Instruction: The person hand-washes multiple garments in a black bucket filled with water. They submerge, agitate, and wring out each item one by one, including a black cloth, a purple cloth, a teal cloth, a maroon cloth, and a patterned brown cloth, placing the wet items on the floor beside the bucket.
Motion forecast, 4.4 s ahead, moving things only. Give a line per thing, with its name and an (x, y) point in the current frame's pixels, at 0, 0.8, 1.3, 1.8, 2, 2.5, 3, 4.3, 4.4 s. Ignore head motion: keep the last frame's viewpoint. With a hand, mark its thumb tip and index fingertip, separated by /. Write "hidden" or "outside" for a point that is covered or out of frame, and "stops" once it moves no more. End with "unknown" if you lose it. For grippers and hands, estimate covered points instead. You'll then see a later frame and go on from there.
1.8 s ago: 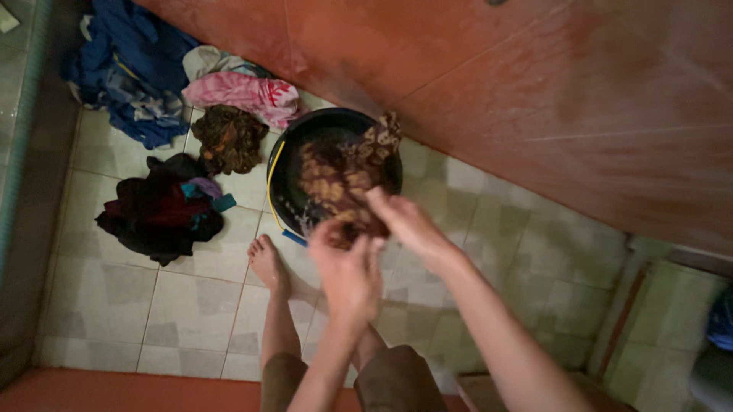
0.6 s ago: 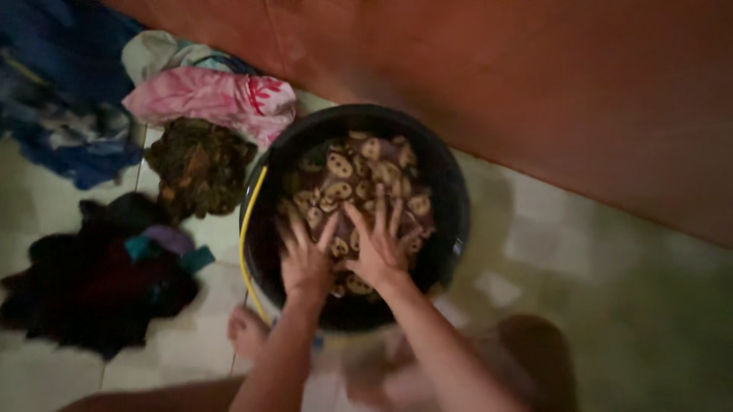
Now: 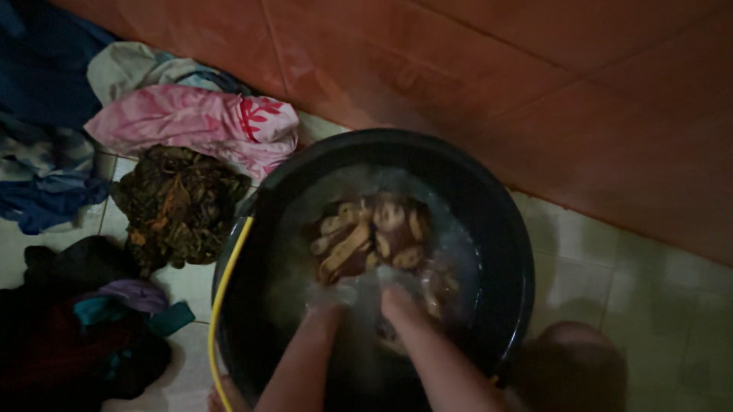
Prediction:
maroon cloth with tan face pattern: (372, 240) (385, 224) (371, 253) (362, 248) (343, 245) (359, 264) hidden hidden hidden
left hand: (354, 285)/(346, 254) (340, 268)/(330, 246) (373, 290)/(339, 265) (339, 271)/(336, 250) (336, 279)/(333, 268) (348, 323)/(287, 251) unknown
right hand: (371, 296)/(370, 263) (363, 273)/(331, 247) (400, 243)/(362, 237) (381, 243)/(361, 233) (377, 246)/(363, 231) (404, 235)/(399, 233) unknown

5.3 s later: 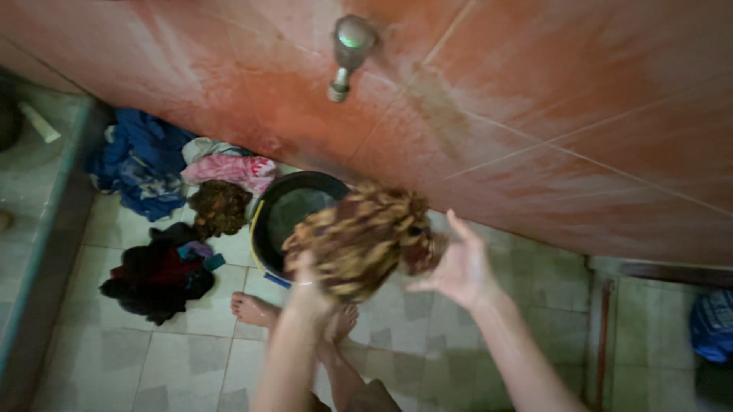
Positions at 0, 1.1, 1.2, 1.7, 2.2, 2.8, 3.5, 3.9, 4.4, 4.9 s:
maroon cloth with tan face pattern: (361, 240) (334, 292) (336, 288) (360, 299) (341, 267) (343, 245) (372, 215) (358, 210) (373, 232) (396, 236)
left hand: (324, 234)/(347, 235) (346, 295)/(359, 293) (348, 289)/(360, 289) (374, 321)/(380, 314) (344, 288)/(362, 277) (358, 272)/(321, 241) (369, 279)/(359, 261) (366, 268)/(351, 260) (374, 257)/(363, 230) (352, 219)/(361, 195)
right hand: (448, 218)/(418, 230) (395, 256)/(381, 210) (387, 292)/(359, 250) (362, 278)/(342, 271) (349, 244)/(334, 234) (351, 260)/(348, 235) (371, 236)/(359, 224) (356, 207)/(348, 209) (356, 313)/(344, 303) (363, 283)/(355, 264)

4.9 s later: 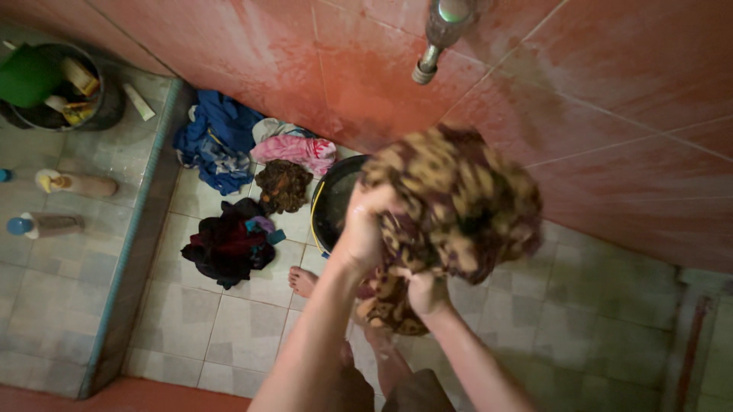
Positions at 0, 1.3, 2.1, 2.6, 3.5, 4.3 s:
maroon cloth with tan face pattern: (441, 217) (435, 224) (451, 230) (379, 299) (430, 266) (432, 276)
left hand: (399, 195)/(410, 170) (389, 211)/(422, 222) (416, 249)/(437, 251) (324, 224)/(343, 220) (346, 223)/(358, 231) (372, 276)/(378, 252)
right hand: (401, 262)/(394, 243) (463, 247)/(454, 254) (444, 246)/(428, 239) (396, 264)/(382, 262) (458, 253)/(451, 249) (448, 276)/(454, 266)

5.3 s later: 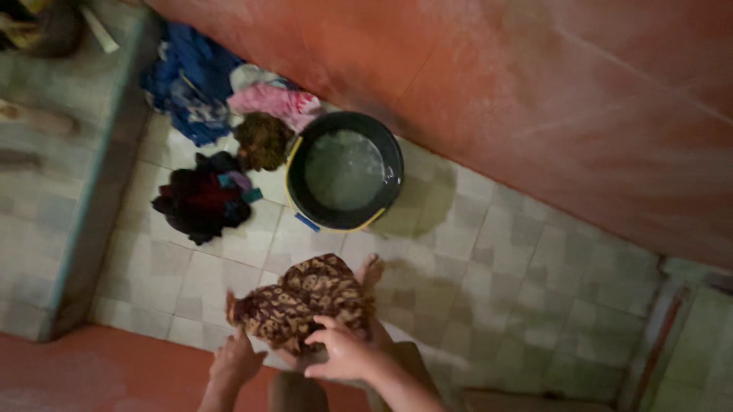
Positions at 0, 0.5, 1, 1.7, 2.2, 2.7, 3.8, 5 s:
maroon cloth with tan face pattern: (304, 303) (299, 288) stops
olive and orange patterned cloth: (262, 141) (262, 141) (262, 141) (262, 141) (262, 141) (278, 155) (242, 183) (353, 206)
left hand: (273, 348)/(251, 327) (278, 263)/(280, 260) (224, 202)/(232, 211) (211, 172)/(217, 174) (238, 168)/(245, 171) (238, 168)/(242, 173) (202, 172)/(203, 191) (330, 207)/(350, 189)
right hand: (309, 372)/(308, 339) (347, 244)/(346, 244) (265, 206)/(262, 208) (271, 165)/(271, 166) (287, 177)/(310, 181) (287, 164)/(295, 170) (254, 194)/(267, 177) (349, 225)/(341, 217)

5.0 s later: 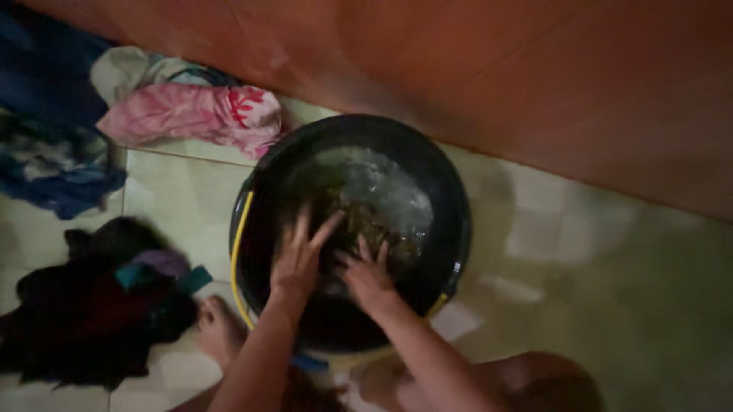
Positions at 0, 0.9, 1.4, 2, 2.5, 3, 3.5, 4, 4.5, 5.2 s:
olive and orange patterned cloth: (353, 235) (384, 244) hidden hidden hidden hidden hidden hidden hidden hidden
left hand: (312, 251)/(340, 207) (357, 266)/(369, 206) (339, 304)/(340, 282) unknown
right hand: (353, 270)/(335, 258) (370, 272)/(371, 258) outside outside unknown

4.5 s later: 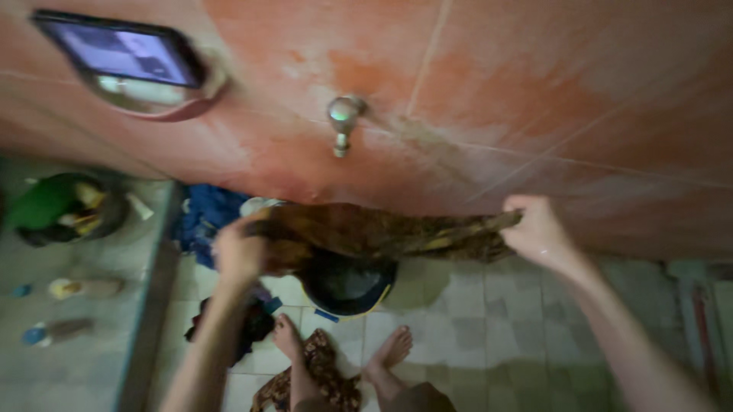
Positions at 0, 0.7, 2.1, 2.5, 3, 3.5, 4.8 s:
olive and orange patterned cloth: (378, 233) (312, 248) (352, 294) (350, 276) (348, 262) stops
left hand: (255, 244)/(265, 220) (287, 207)/(273, 239) (347, 293)/(346, 294) (345, 263)/(344, 261) (322, 255)/(319, 249) (322, 275)/(305, 272) (333, 271)/(329, 260)
right hand: (511, 228)/(510, 225) (370, 256)/(387, 234) (357, 287)/(359, 286) (359, 265)/(358, 256) (374, 257)/(376, 255) (368, 267)/(368, 267) (363, 282)/(367, 277)

